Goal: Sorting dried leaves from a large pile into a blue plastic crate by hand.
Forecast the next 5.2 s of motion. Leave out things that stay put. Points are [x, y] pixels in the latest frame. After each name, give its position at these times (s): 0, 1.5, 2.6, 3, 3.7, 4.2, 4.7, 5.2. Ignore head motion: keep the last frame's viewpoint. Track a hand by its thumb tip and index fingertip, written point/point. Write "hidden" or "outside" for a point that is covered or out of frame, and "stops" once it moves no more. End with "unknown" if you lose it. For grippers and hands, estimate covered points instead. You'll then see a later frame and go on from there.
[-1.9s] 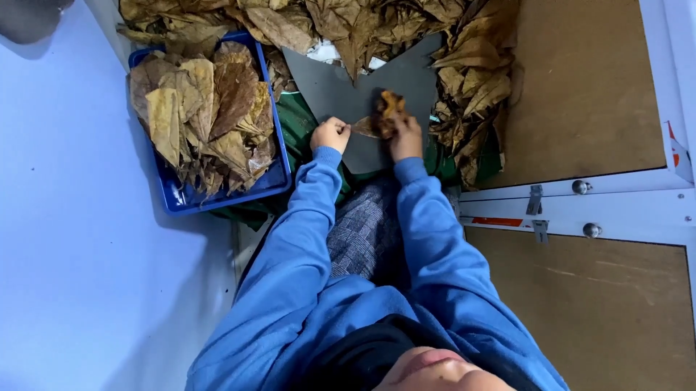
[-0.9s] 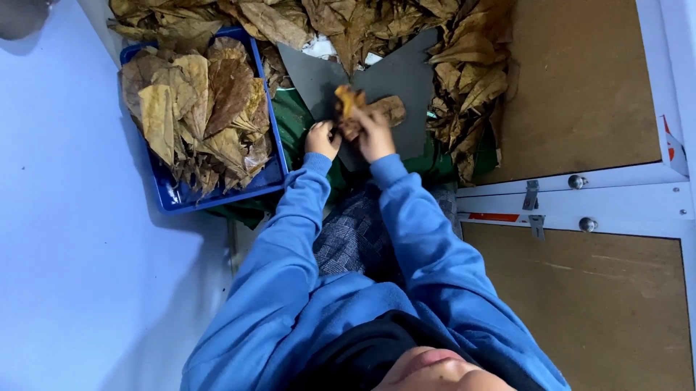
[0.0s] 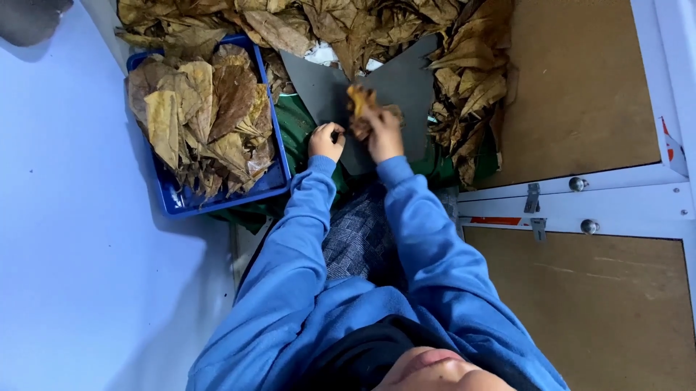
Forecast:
crumpled orange-brown rag: [361, 108] [409, 106] [349, 115] [393, 113] [400, 119] [396, 116] [401, 116] [406, 115]
olive-tan dried leaf: [389, 115] [375, 124] [388, 123] [367, 129] [153, 108] [169, 104] stops
golden-brown dried leaf: [465, 54] [465, 54] [465, 54] [465, 54] [465, 54] [465, 54] [465, 54] [474, 21]
left hand: [342, 137]/[342, 133] [340, 138]/[341, 135] [340, 139]/[339, 134] [340, 137]/[341, 134] [160, 140]/[151, 137] [321, 102]/[319, 91] [430, 69]/[427, 58] [431, 59]/[428, 56]
right hand: [369, 132]/[365, 108] [414, 129]/[414, 102] [361, 127]/[362, 114] [400, 135]/[402, 117] [402, 137]/[408, 115] [397, 144]/[404, 119] [408, 127]/[408, 124] [399, 139]/[403, 118]

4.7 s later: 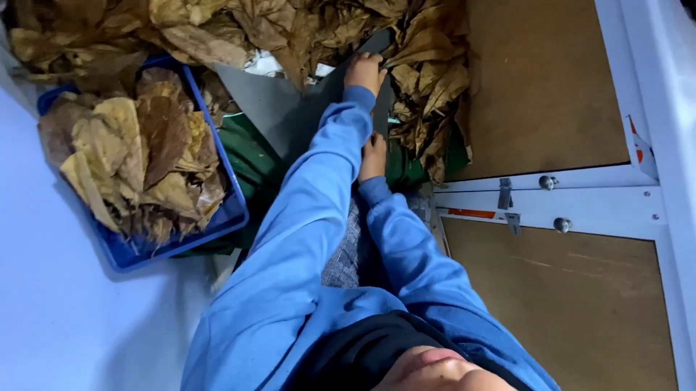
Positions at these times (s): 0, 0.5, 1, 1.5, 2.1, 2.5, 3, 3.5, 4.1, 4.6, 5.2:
crumpled orange-brown rag: [359, 124] [363, 124] [377, 124] [295, 140] [344, 116] [297, 145] [361, 119] [313, 148] [281, 155] [359, 133] [332, 140]
golden-brown dried leaf: [422, 46] [418, 17] [323, 107] [328, 120] [328, 129] [340, 126] [328, 128] [336, 125] [337, 129] [330, 131] [320, 138]
left hand: [382, 70]/[378, 59] [378, 63]/[375, 61] [293, 151]/[293, 150] [291, 161]/[290, 159] stops
right hand: [367, 136]/[367, 132] [360, 149]/[360, 127] [379, 139]/[390, 118] [318, 164]/[302, 142] [349, 123]/[360, 114] [312, 165]/[304, 156] [358, 135]/[372, 105] [320, 165]/[317, 149] [294, 171]/[276, 151] [363, 144]/[361, 125] [339, 155]/[338, 135]

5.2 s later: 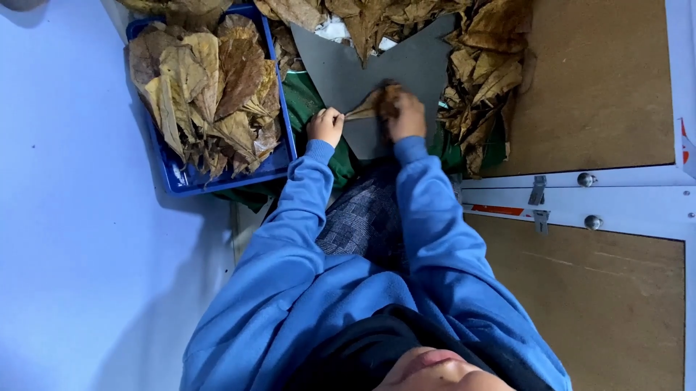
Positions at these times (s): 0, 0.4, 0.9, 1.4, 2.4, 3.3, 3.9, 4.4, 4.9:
crumpled orange-brown rag: [389, 101] [453, 109] [372, 96] [408, 84] [431, 80] [407, 83] [379, 87] [400, 65] [404, 91]
golden-brown dried leaf: [371, 103] [405, 85] [398, 78] [382, 87] [390, 91] [379, 93] [392, 89] [373, 93] [376, 95]
left hand: [343, 116]/[338, 118] [363, 91]/[364, 90] [348, 109]/[351, 109] [347, 107]/[353, 105] stops
right hand: [393, 118]/[396, 97] [463, 98]/[492, 86] [373, 114]/[374, 86] [417, 103]/[412, 82] [432, 99]/[436, 80] [413, 101]/[417, 81] [390, 109]/[385, 84] [399, 97]/[402, 66] [404, 109]/[410, 88]

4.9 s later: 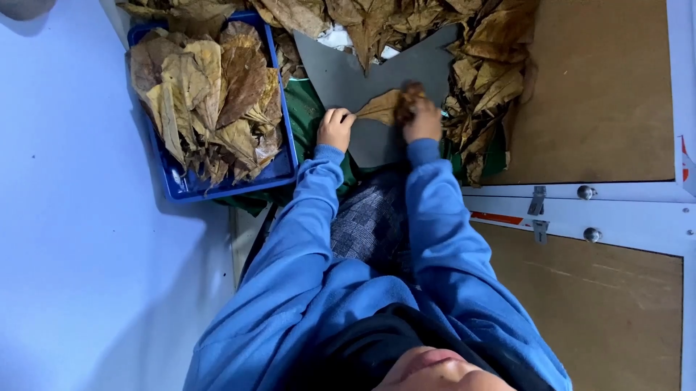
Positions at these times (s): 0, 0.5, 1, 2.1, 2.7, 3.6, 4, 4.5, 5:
crumpled orange-brown rag: [409, 103] [413, 115] [402, 108] [404, 110] [447, 127] [394, 94] [381, 112] [374, 102] [409, 116]
golden-brown dried leaf: [382, 108] [335, 52] [199, 61] [197, 70] stops
broad oval tan dried leaf: hidden hidden hidden hidden [388, 120] [373, 118] [392, 113] [402, 102] [383, 113]
left hand: [349, 116]/[355, 116] [296, 98]/[302, 96] [194, 106]/[190, 99] outside [354, 130]/[350, 125] [353, 126]/[353, 123] [352, 125]/[352, 121] [349, 122]/[344, 118] [351, 121]/[351, 118]
right hand: [408, 121]/[415, 100] [414, 122]/[424, 102] [400, 132]/[407, 106] [398, 139]/[408, 111] [434, 136]/[467, 125] [389, 121]/[400, 91] [381, 132]/[388, 109] [373, 124]/[379, 98] [410, 131]/[420, 116]

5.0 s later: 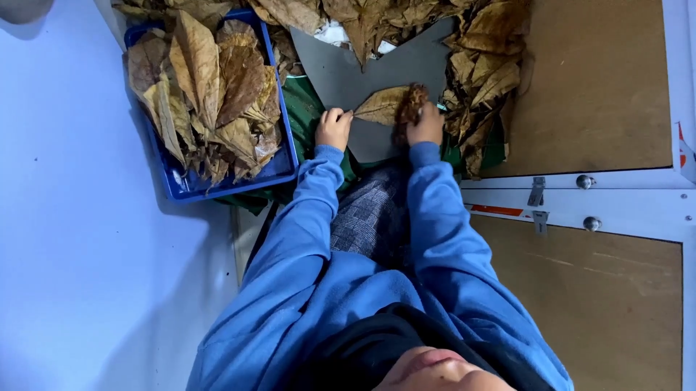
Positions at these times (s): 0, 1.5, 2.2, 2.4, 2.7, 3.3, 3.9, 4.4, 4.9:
crumpled orange-brown rag: [410, 109] [360, 109] [443, 117] [436, 117] [383, 108] [403, 103] [369, 100] [376, 89] [406, 103]
broad oval tan dried leaf: [384, 105] [397, 102] [395, 95] [388, 103] [367, 111] [375, 108] [388, 100] [362, 109] [375, 107]
right hand: [412, 123]/[422, 108] [363, 129]/[367, 106] [449, 108]/[469, 96] [443, 107]/[464, 94] [381, 114]/[394, 90] [407, 113]/[413, 96] [377, 123]/[381, 95] [380, 111]/[387, 82] [406, 118]/[419, 96]

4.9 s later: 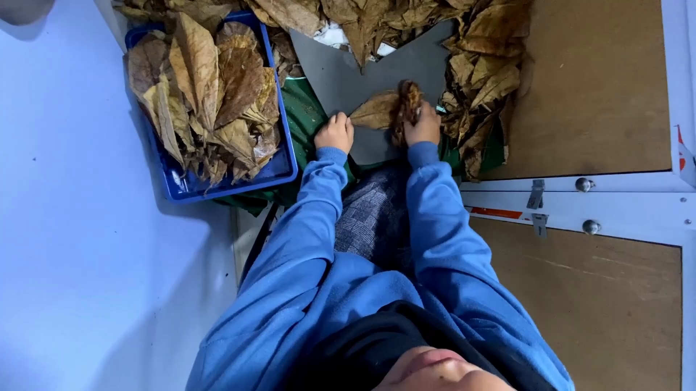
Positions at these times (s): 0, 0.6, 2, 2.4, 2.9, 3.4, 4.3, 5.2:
crumpled orange-brown rag: [407, 108] [378, 110] [393, 108] [397, 107] [398, 108] [402, 111] [374, 103] [364, 110]
broad oval tan dried leaf: [376, 111] [377, 108] [207, 77] stops
split brown dried leaf: hidden hidden hidden hidden hidden hidden [387, 87] [406, 103]
left hand: [349, 117]/[343, 123] [347, 118]/[343, 124] [250, 97]/[256, 93] [339, 32]/[347, 26] outside unknown
right hand: [407, 122]/[420, 101] [383, 127]/[390, 100] [390, 129]/[405, 106] [392, 132]/[409, 108] [394, 132]/[411, 110] [397, 132]/[414, 112] [374, 122]/[382, 95] [372, 125]/[377, 96]

